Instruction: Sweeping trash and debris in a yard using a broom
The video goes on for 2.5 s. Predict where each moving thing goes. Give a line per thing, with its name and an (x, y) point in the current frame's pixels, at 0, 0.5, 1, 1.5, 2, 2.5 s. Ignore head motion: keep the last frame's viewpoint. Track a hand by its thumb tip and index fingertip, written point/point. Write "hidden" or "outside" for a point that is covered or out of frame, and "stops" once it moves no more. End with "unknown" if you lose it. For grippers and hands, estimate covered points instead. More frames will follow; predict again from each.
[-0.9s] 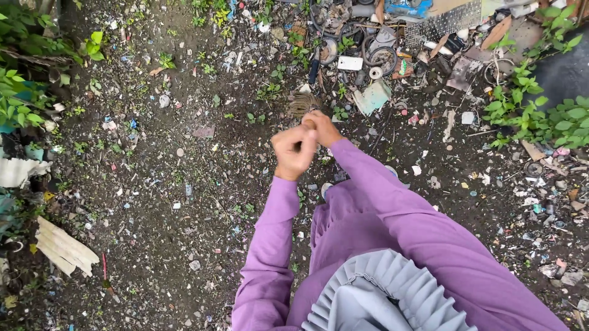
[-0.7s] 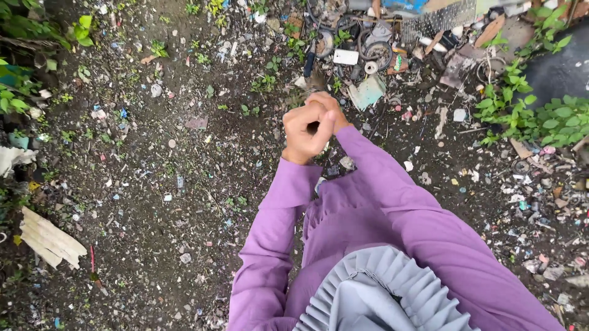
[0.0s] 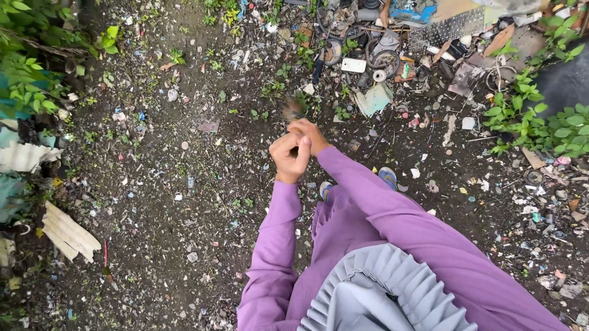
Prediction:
stick broom with wooden handle: (295, 126) (354, 80) (307, 114) (349, 74) (329, 117) (385, 63)
left hand: (307, 139)/(306, 155) (343, 96)/(343, 120) (330, 140)/(327, 158) (328, 87)/(333, 110) (331, 132)/(333, 149) (378, 60)/(379, 84)
right hand: (290, 137)/(290, 130) (343, 95)/(338, 87) (301, 132)/(300, 124) (338, 92)/(332, 83) (319, 135)/(313, 127) (361, 80)/(366, 73)

